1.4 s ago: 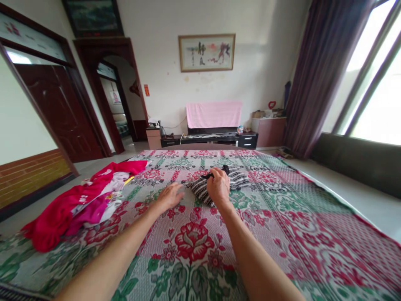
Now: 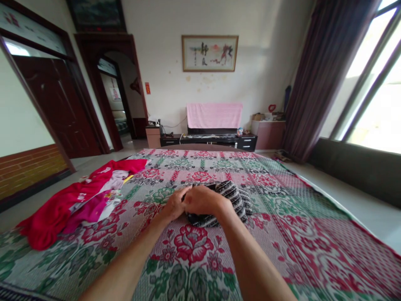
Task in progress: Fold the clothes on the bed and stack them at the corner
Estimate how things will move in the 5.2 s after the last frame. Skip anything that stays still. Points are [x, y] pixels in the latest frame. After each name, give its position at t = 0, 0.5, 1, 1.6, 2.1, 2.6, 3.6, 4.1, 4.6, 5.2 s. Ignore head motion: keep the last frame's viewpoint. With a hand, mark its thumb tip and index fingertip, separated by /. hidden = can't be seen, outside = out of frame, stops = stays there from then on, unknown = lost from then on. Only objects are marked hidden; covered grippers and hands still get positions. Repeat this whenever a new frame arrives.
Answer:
black and white striped sweater: [219, 203] [213, 202] [185, 176] [182, 199] [190, 200] [172, 141] [174, 173] [177, 174] [177, 175] [178, 185]
left hand: [189, 199]/[193, 188] [181, 187]/[184, 187] [139, 161]/[139, 158] [150, 172]/[152, 171] [154, 175]/[154, 176] [139, 141]/[140, 138] [180, 198]/[175, 189] [172, 197]/[174, 195] [179, 197]/[173, 190] [169, 217]/[175, 214]
right hand: [190, 205]/[190, 210] [224, 191]/[225, 194] [210, 161]/[206, 159] [209, 200]/[209, 200] [213, 170]/[215, 171] [209, 126]/[207, 122] [187, 211]/[177, 191] [186, 211]/[176, 195] [189, 207]/[180, 192] [205, 189]/[201, 181]

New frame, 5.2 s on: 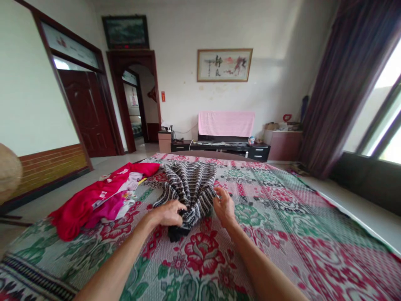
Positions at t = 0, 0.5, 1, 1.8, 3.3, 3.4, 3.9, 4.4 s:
black and white striped sweater: [190, 192] [191, 193] [188, 204] [177, 229] [124, 181] [124, 182] [131, 186] [131, 186]
left hand: [180, 224]/[186, 221] [163, 194]/[165, 188] [170, 201]/[176, 199] [185, 207]/[191, 196] [150, 202]/[157, 199] [150, 207]/[156, 202] [175, 221]/[180, 218] [174, 220]/[179, 216]
right hand: [216, 199]/[212, 190] [214, 195]/[215, 188] [194, 217]/[186, 210] unknown

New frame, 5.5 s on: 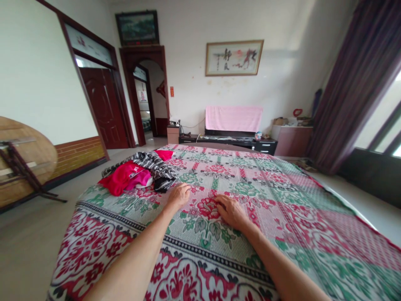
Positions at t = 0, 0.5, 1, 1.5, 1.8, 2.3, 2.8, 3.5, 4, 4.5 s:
left hand: [187, 190]/[192, 190] [187, 191]/[191, 188] [187, 191]/[191, 189] [187, 191]/[192, 188] [187, 191]/[192, 189] [187, 191]/[192, 189] [187, 190]/[192, 189] [142, 159]/[131, 157] [138, 164]/[134, 164] unknown
right hand: [218, 205]/[213, 203] [220, 203]/[213, 202] [220, 204]/[214, 202] [219, 204]/[213, 202] [219, 203]/[213, 202] [219, 203]/[213, 202] [219, 198]/[216, 201] [218, 193]/[218, 198] stops

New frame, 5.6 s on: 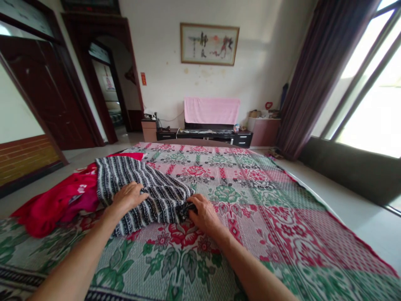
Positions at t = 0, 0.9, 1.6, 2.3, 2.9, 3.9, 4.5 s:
black and white striped sweater: [145, 194] [185, 195] [196, 191] [195, 189] [192, 192] [198, 188] [190, 191]
left hand: [146, 194]/[143, 190] [153, 215]/[165, 194] [165, 194]/[168, 193] [165, 190]/[166, 188] [163, 179]/[164, 186] [159, 194]/[161, 181] [142, 179]/[143, 174]
right hand: [193, 211]/[186, 202] [256, 179]/[257, 183] [199, 210]/[199, 200] [203, 196]/[201, 196] [202, 196]/[206, 203] [208, 201]/[207, 188] [229, 179]/[228, 173]

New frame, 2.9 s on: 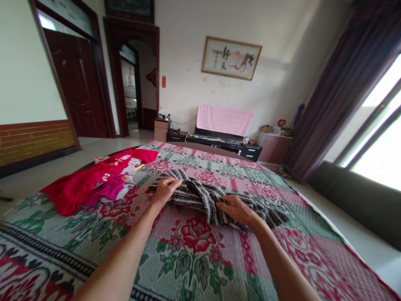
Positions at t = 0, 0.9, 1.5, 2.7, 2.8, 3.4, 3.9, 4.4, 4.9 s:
black and white striped sweater: [207, 198] [212, 195] [207, 197] [214, 200] [212, 200] [207, 202] [209, 206] [207, 209] [214, 210]
left hand: [181, 181]/[180, 188] [172, 194]/[175, 182] [159, 177]/[159, 172] [162, 196]/[172, 196] [160, 198]/[169, 196] [160, 199]/[168, 197] [160, 199]/[168, 197] [167, 192]/[170, 187] [162, 181]/[157, 173]
right hand: [217, 204]/[220, 212] [220, 210]/[219, 197] [244, 192]/[243, 186] [249, 204]/[246, 208] [247, 211]/[246, 216] [221, 230]/[208, 225] [210, 220]/[210, 231] [203, 183]/[202, 190] [176, 203]/[166, 199]

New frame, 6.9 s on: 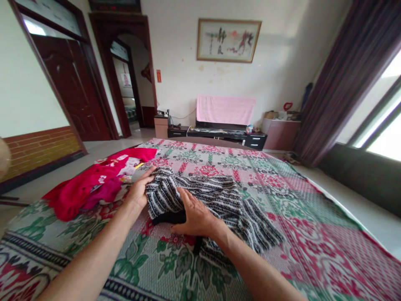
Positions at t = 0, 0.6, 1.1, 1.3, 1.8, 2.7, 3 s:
black and white striped sweater: [210, 203] [207, 183] [228, 189] [228, 189] [225, 181] [229, 189] [226, 190]
left hand: [155, 178]/[155, 166] [156, 181]/[158, 175] [168, 193]/[173, 190] [168, 193]/[173, 192] [201, 187]/[193, 186] [186, 168]/[183, 168] [190, 188]/[190, 169]
right hand: [172, 232]/[177, 187] [222, 171]/[219, 170] [253, 167]/[252, 164] [213, 191]/[214, 184] [230, 180]/[226, 181] [244, 191]/[250, 200] [247, 196]/[247, 201]

